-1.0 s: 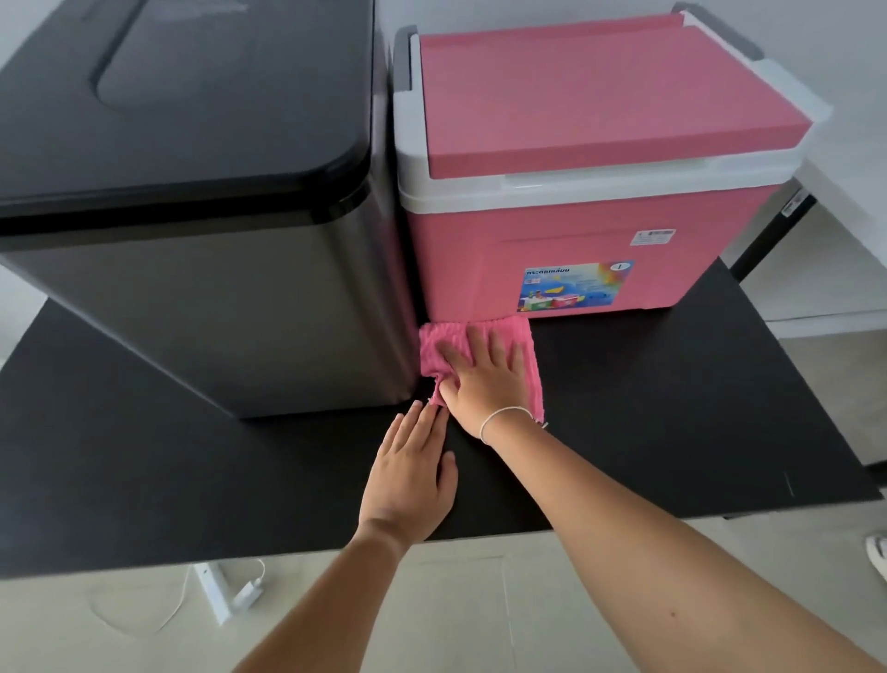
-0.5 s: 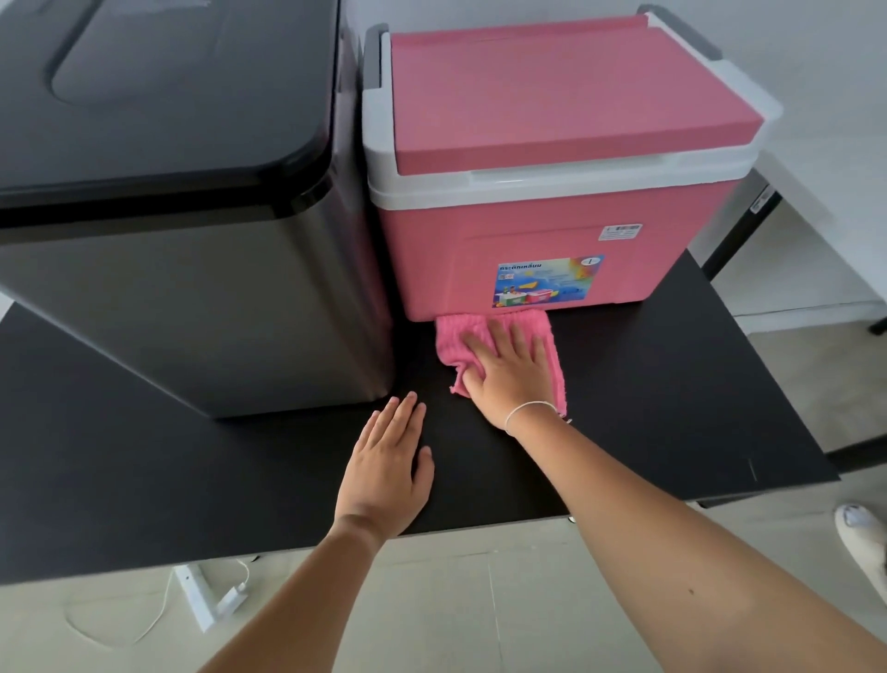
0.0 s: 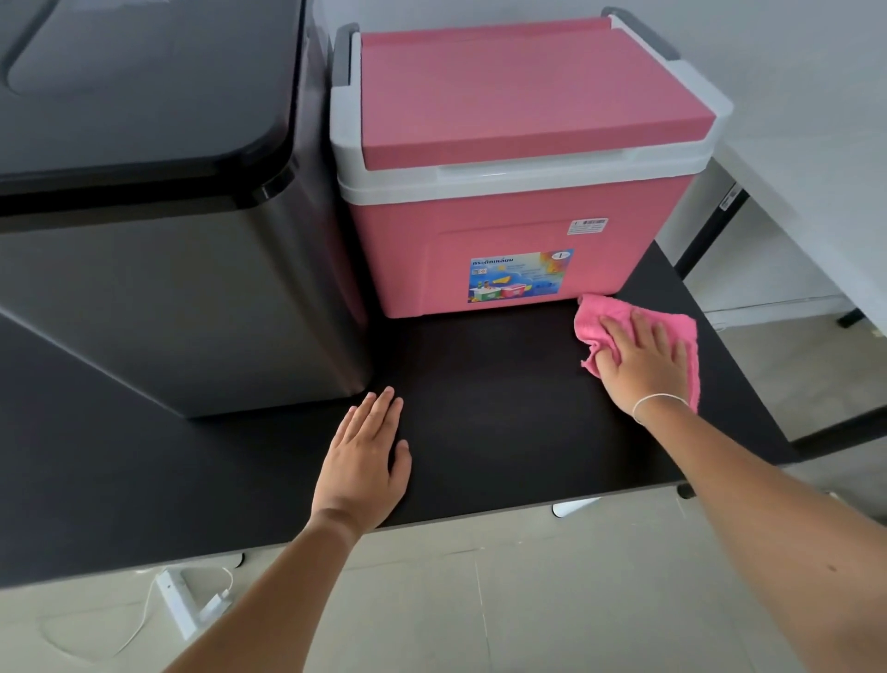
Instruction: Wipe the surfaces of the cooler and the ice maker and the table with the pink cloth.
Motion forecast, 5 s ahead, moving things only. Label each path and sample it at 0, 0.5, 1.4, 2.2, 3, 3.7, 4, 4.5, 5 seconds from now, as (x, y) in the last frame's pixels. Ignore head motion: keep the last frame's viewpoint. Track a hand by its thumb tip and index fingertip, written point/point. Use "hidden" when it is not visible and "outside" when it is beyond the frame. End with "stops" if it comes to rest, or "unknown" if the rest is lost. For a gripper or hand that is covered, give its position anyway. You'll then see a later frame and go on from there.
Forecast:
pink cloth: (639, 348) (511, 408) (510, 395) (673, 349) (697, 325) (688, 421) (607, 435) (561, 360) (560, 407)
left hand: (405, 439)/(398, 392) (407, 441)/(399, 391) (407, 442)/(399, 392) (473, 403)/(463, 359) (486, 401)/(464, 360) (487, 397)/(472, 360) (496, 408)/(492, 372) (517, 350)/(512, 344) (536, 344)/(529, 334)
right hand: (605, 346)/(610, 315) (478, 419)/(471, 381) (477, 404)/(472, 365) (638, 344)/(644, 312) (676, 325)/(662, 306) (673, 421)/(632, 385) (590, 398)/(571, 412) (617, 323)/(570, 327) (590, 389)/(585, 363)

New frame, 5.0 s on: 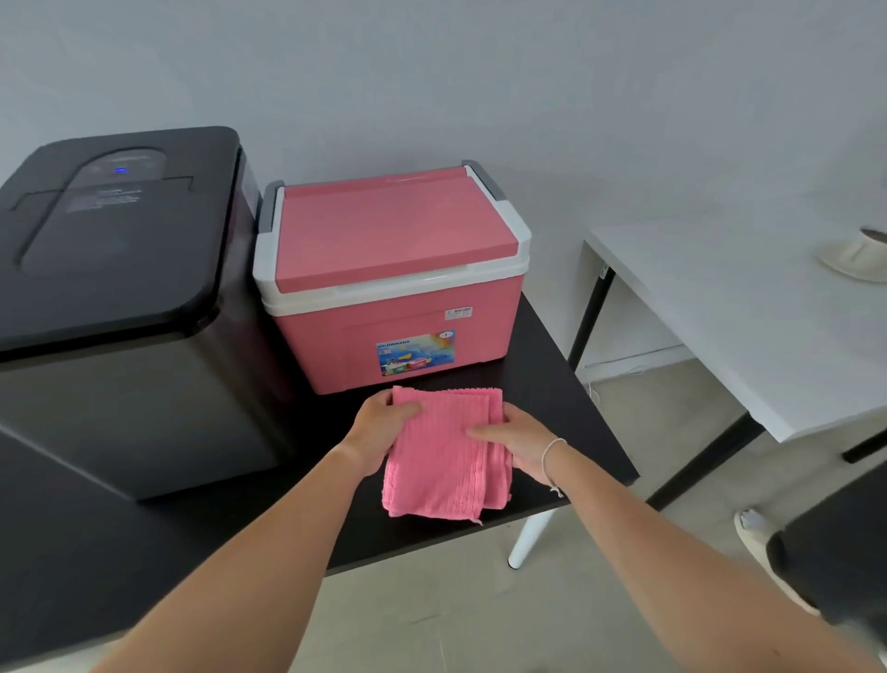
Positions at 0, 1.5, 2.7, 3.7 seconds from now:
pink cloth: (446, 454) (490, 443) (528, 403) (524, 406)
left hand: (422, 406)/(420, 398) (460, 407)/(447, 396) (502, 410)/(488, 376) (504, 427)/(476, 388)
right hand: (463, 437)/(467, 416) (519, 398)/(515, 386) (567, 393)/(554, 367) (554, 409)/(549, 383)

